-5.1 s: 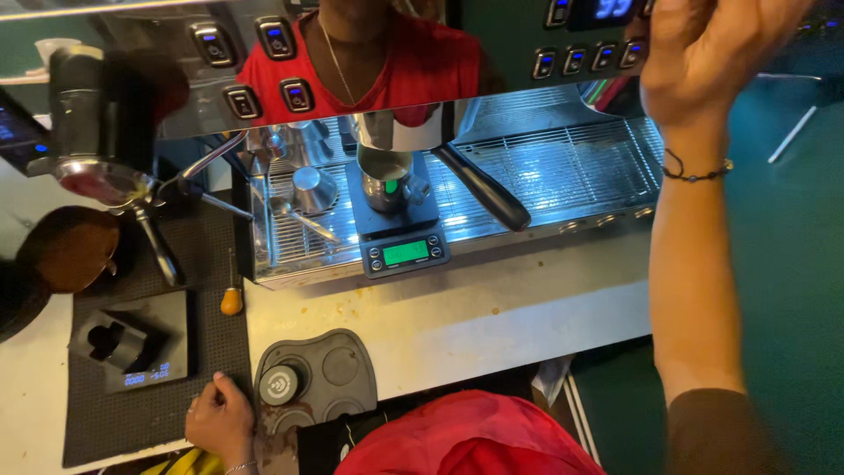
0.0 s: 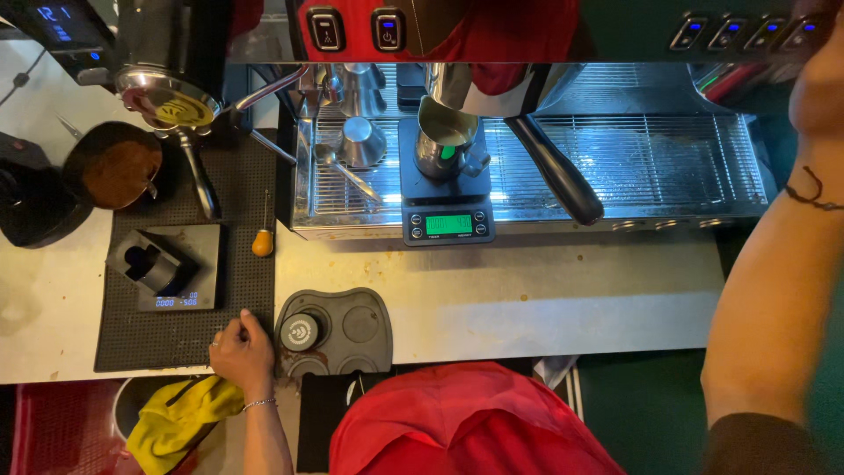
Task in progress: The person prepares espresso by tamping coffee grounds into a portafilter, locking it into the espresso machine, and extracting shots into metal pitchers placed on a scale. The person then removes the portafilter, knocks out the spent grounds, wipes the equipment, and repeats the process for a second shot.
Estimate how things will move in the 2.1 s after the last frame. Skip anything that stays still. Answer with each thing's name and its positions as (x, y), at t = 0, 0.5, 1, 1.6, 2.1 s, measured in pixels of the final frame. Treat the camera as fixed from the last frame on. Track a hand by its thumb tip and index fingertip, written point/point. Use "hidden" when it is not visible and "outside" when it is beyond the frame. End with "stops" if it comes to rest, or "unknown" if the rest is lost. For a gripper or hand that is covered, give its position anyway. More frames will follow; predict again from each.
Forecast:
black digital scale with green display: (446, 193) (446, 193) (446, 193) (451, 202) (528, 199)
small metal espresso pitcher: (444, 141) (444, 141) (444, 141) (445, 153) (551, 139)
left hand: (239, 314)/(248, 332) (238, 323)/(246, 340) (245, 331)/(256, 352) (411, 260)/(405, 231) (497, 255)/(484, 213)

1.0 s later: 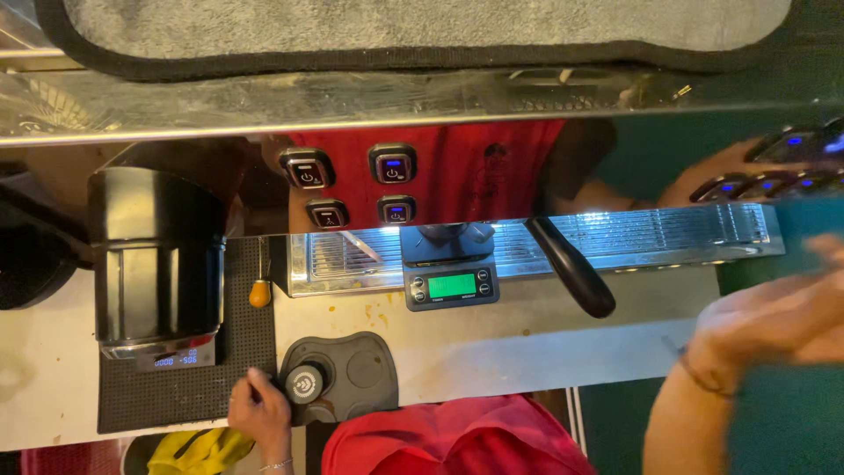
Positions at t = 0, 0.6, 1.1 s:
black digital scale with green display: (448, 261) (459, 257) (537, 251)
small metal espresso pitcher: (442, 232) (455, 224) (565, 207)
left hand: (250, 372)/(262, 391) (418, 308)/(410, 276) (506, 304)/(490, 257)
right hand: (840, 287)/(818, 277) (498, 277)/(504, 243) (567, 280)/(580, 240)

